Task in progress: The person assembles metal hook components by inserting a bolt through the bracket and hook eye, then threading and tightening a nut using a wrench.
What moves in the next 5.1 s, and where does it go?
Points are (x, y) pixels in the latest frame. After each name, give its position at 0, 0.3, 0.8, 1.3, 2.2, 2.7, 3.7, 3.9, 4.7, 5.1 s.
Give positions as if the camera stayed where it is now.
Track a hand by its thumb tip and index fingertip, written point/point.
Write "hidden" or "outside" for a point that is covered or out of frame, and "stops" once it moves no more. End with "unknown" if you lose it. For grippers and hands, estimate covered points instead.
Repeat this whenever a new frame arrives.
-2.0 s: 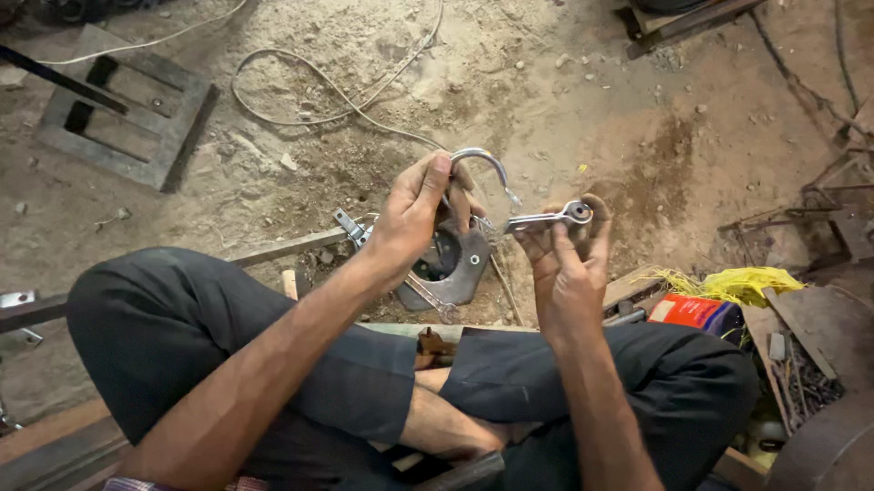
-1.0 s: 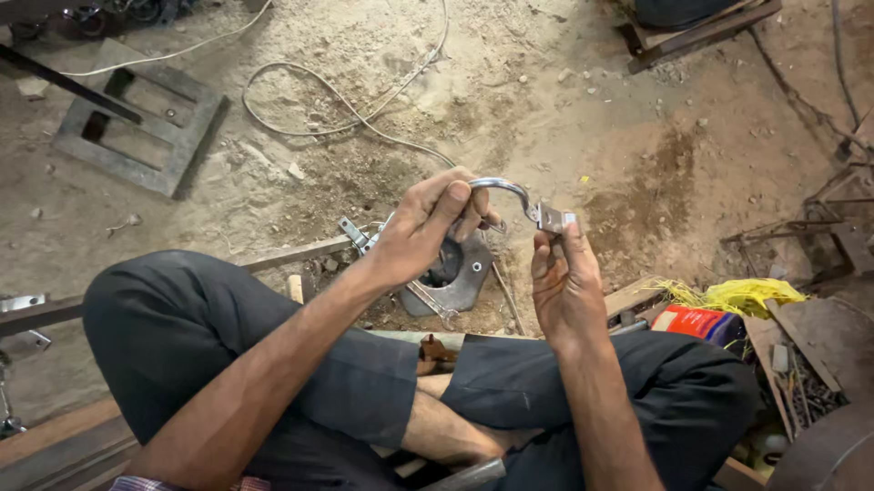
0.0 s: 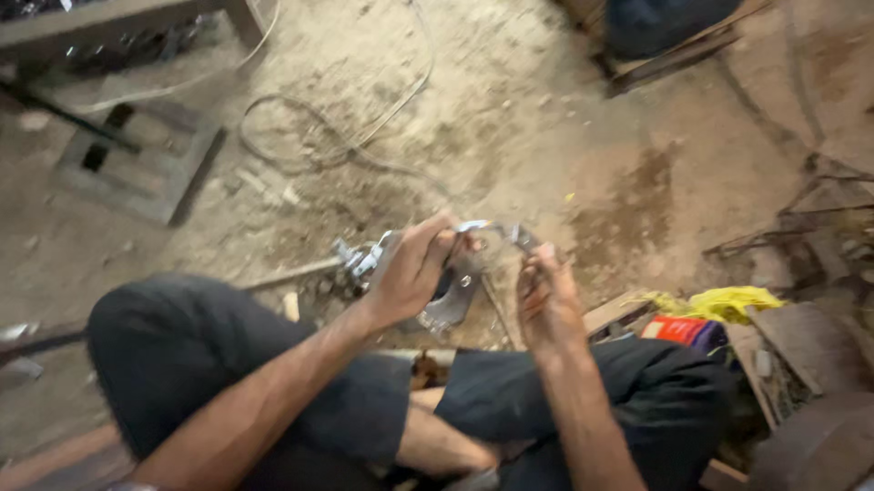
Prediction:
U-shaped chrome hook: (478, 229) (457, 208) (524, 362) (496, 417) (487, 346) (481, 299) (427, 298) (433, 299) (516, 244) (566, 220)
folded metal bracket with bushing: (529, 243) (514, 247) (569, 233) (511, 271) (520, 267) (488, 258) (458, 250) (462, 246) (436, 213) (455, 235)
left hand: (450, 232)/(462, 244) (418, 192)/(429, 226) (516, 424)/(540, 316) (491, 465)/(536, 399) (503, 283)/(511, 236) (478, 245)/(494, 250) (441, 226)/(465, 226) (446, 219)/(473, 230) (442, 222)/(434, 196) (464, 245)/(451, 222)
right hand: (547, 251)/(548, 247) (534, 252)/(537, 243) (585, 247)/(595, 244) (522, 277)/(546, 267) (522, 273)/(562, 236) (588, 261)/(547, 240) (425, 331)/(436, 294) (439, 310)/(440, 294) (536, 262)/(522, 261) (569, 250)/(562, 242)

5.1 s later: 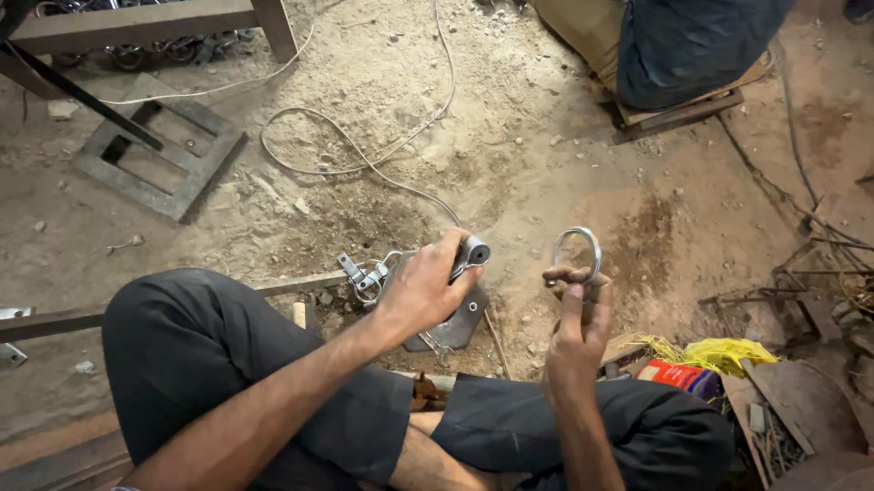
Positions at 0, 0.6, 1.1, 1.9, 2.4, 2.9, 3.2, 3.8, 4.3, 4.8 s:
U-shaped chrome hook: (578, 254) (580, 256) (558, 280) (541, 285) (569, 266) (586, 292) (574, 304) (571, 306) (563, 330) (541, 345)
folded metal bracket with bushing: (471, 256) (477, 263) (482, 274) (481, 269) (479, 260) (487, 275) (480, 275) (490, 312) (505, 335) (504, 335)
left hand: (479, 266)/(468, 244) (482, 274)/(480, 247) (488, 287)/(484, 265) (478, 255)/(492, 261) (486, 256)/(487, 273) (488, 282)/(490, 272) (480, 284)/(480, 275) (494, 327)/(497, 296) (509, 353)/(509, 313) (517, 360)/(510, 307)
right hand: (578, 283)/(572, 274) (574, 285)/(574, 277) (541, 291)/(560, 289) (548, 286)/(548, 283) (582, 276)/(566, 262) (605, 281)/(578, 279) (615, 289)/(583, 316) (604, 291)/(583, 276) (613, 296)/(584, 315) (590, 292)/(573, 319)

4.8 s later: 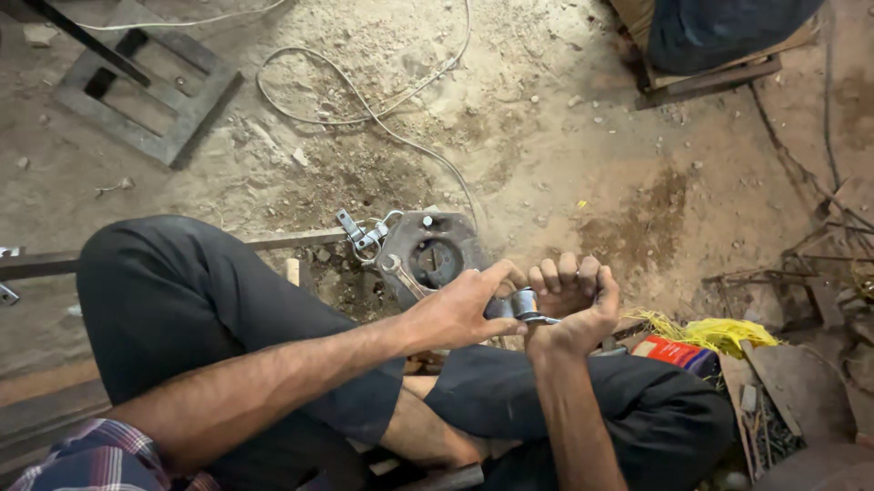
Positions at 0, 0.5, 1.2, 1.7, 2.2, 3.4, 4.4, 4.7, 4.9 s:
U-shaped chrome hook: (552, 316) (554, 278) (454, 93) (456, 97) (462, 118) (530, 183) (535, 185) (521, 193) (513, 202)
folded metal bracket with bushing: (513, 306) (513, 285) (441, 150) (440, 152) (449, 165) (488, 201) stops
steel bolt: (427, 222) (427, 222) hidden hidden (499, 229) stops
left hand: (526, 332)/(522, 277) (517, 303)/(516, 271) (449, 155)/(453, 144) (448, 156)/(442, 150) (453, 165)/(446, 158) (488, 215)/(487, 191) (494, 223)/(485, 181) (496, 222)/(484, 186) (489, 203)/(481, 195)
right hand: (608, 264)/(587, 292) (604, 253)/(566, 241) (504, 252)/(504, 230) (428, 242)/(429, 218) (517, 247)/(526, 234) (516, 256)/(528, 239) (511, 258)/(522, 239) stops

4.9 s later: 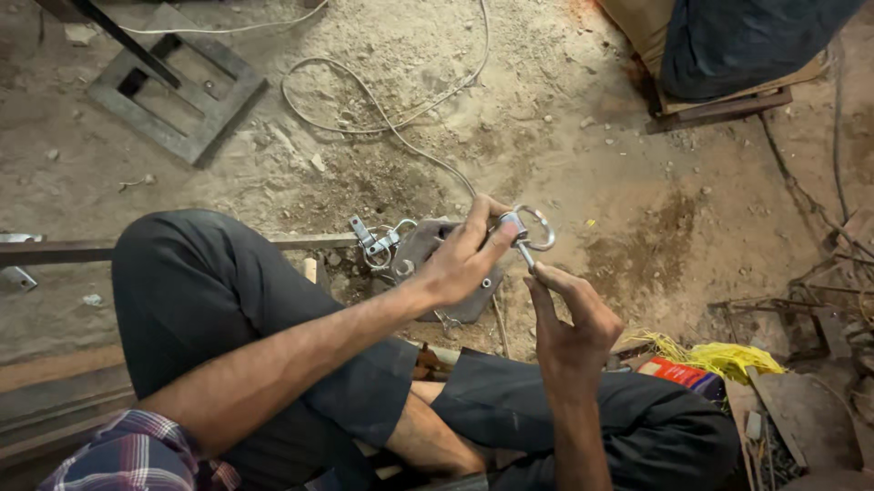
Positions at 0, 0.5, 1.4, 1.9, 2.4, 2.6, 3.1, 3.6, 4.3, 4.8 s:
U-shaped chrome hook: (534, 229) (530, 226) (522, 221) (526, 222) (526, 222) (531, 229) (507, 232) (482, 184) (506, 181) (524, 206)
folded metal bracket with bushing: (508, 228) (519, 232) (518, 255) (520, 259) (521, 266) (520, 271) (524, 268) (489, 216) (475, 256) (496, 274)
steel bolt: (526, 255) (538, 256) (540, 255) (541, 254) (535, 262) hidden hidden hidden (494, 231) (522, 244)
small hex nut: (486, 282) (486, 282) (486, 282) (486, 282) (486, 282) (486, 282) (486, 282) (486, 282) (519, 269) (536, 248)
left hand: (511, 229)/(503, 220) (517, 230)/(515, 218) (536, 276)/(526, 250) (540, 281)/(531, 253) (533, 284)/(531, 256) (528, 287)/(525, 262) (528, 262)/(519, 252) (509, 219)/(492, 205) (503, 204)/(503, 213) (514, 225)/(521, 234)
right hand: (530, 282)/(542, 264) (540, 274)/(549, 257) (539, 274)/(547, 254) (547, 272)/(546, 249) (547, 271)/(550, 241) (541, 274)/(554, 242) (542, 269)/(560, 234) (497, 290)/(501, 269) (523, 266)/(519, 254) (535, 259)/(542, 247)

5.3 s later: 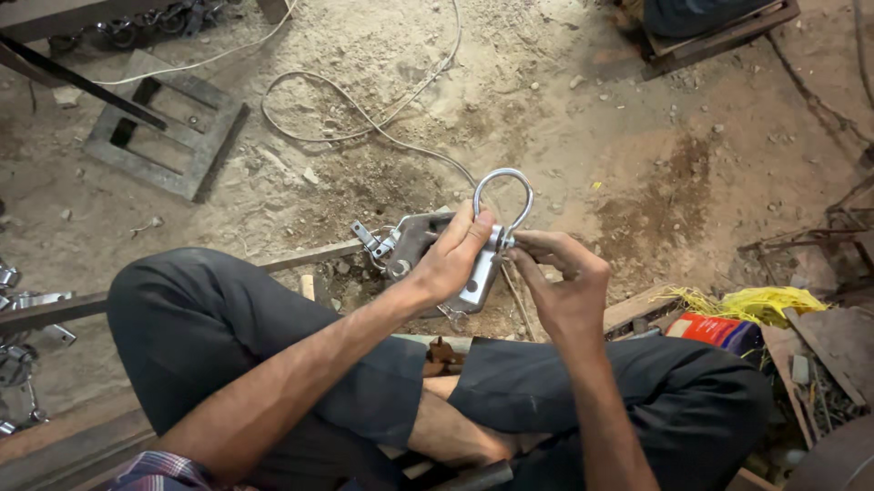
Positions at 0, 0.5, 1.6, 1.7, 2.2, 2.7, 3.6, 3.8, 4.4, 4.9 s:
U-shaped chrome hook: (503, 198) (508, 201) (503, 192) (502, 193) (506, 198) (513, 204) (486, 203) (474, 202) (444, 199) (435, 223)
folded metal bracket with bushing: (481, 270) (484, 271) (482, 267) (481, 268) (484, 271) (487, 274) (490, 264) (480, 260) (468, 237) (471, 256)
steel bolt: (498, 239) (502, 243) (500, 236) (500, 236) (502, 239) (506, 246) (496, 238) (486, 239) (456, 240) (448, 259)
left hand: (485, 216)/(498, 220) (490, 218)/(498, 226) (483, 213)/(491, 218) (486, 210)/(493, 217) (489, 218)/(490, 224) (497, 228)/(494, 227) (487, 234)/(487, 216) (497, 234)/(491, 214) (432, 169)/(470, 168) (383, 149)/(432, 192)
right hand: (512, 251)/(518, 230) (515, 252)/(521, 240) (533, 248)/(517, 239) (532, 245)/(518, 232) (514, 250)/(519, 243) (519, 252)/(509, 243) (504, 255)/(505, 231) (492, 260)/(499, 245) (477, 255)/(482, 234) (496, 251)/(484, 240)

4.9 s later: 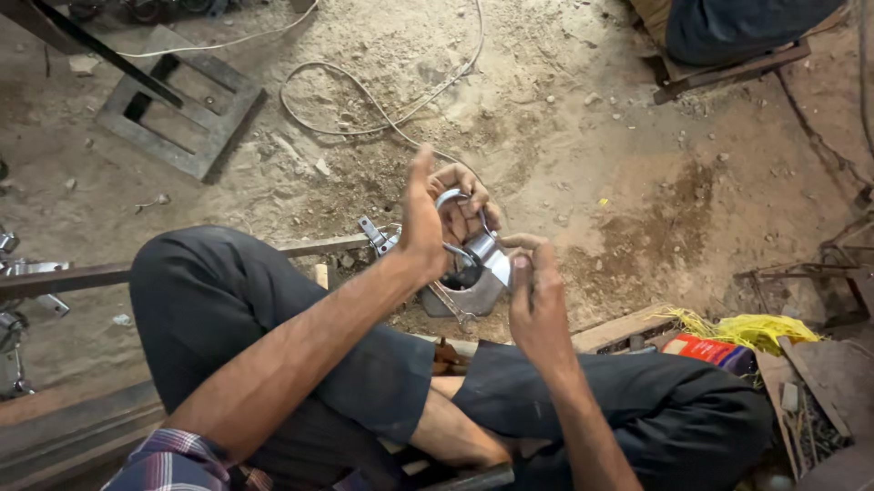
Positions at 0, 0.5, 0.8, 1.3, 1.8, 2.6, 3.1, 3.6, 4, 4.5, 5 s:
U-shaped chrome hook: (462, 221) (457, 215) (461, 218) (481, 201) (500, 213) (501, 220) (508, 239) (519, 251) (431, 160) (437, 173) (464, 172)
folded metal bracket with bushing: (492, 258) (478, 251) (479, 253) (491, 252) (489, 281) (512, 269) (494, 249) (477, 230) (465, 216) (460, 230) (440, 239)
steel bolt: (471, 258) (464, 258) (465, 260) (489, 246) (494, 262) hidden hidden hidden (451, 198) (448, 202) (451, 210)
small hex nut: hidden hidden hidden hidden (495, 262) hidden hidden hidden hidden (461, 190) (453, 210)
steel wrench: (447, 300) (447, 300) (447, 300) (447, 300) (447, 300) (447, 300) (447, 300) (447, 300) (447, 300) (425, 286) (520, 244)
left hand: (420, 142)/(462, 190) (403, 133)/(459, 191) (411, 139)/(458, 194) (513, 197)/(507, 198) (527, 233)/(515, 212) (535, 235)/(520, 214) (536, 253)/(536, 231) (540, 270)/(538, 242) (442, 141)/(421, 139) (456, 155)/(448, 172) (466, 156)/(460, 178)
right hand: (518, 254)/(506, 243) (470, 274)/(495, 232) (464, 273)/(486, 241) (489, 260)/(484, 246) (484, 270)/(472, 294) (502, 269)/(514, 261) (502, 289)/(507, 281) (516, 278)/(506, 295) (495, 252)/(498, 248) (442, 298)/(455, 286) (534, 247)/(529, 247)

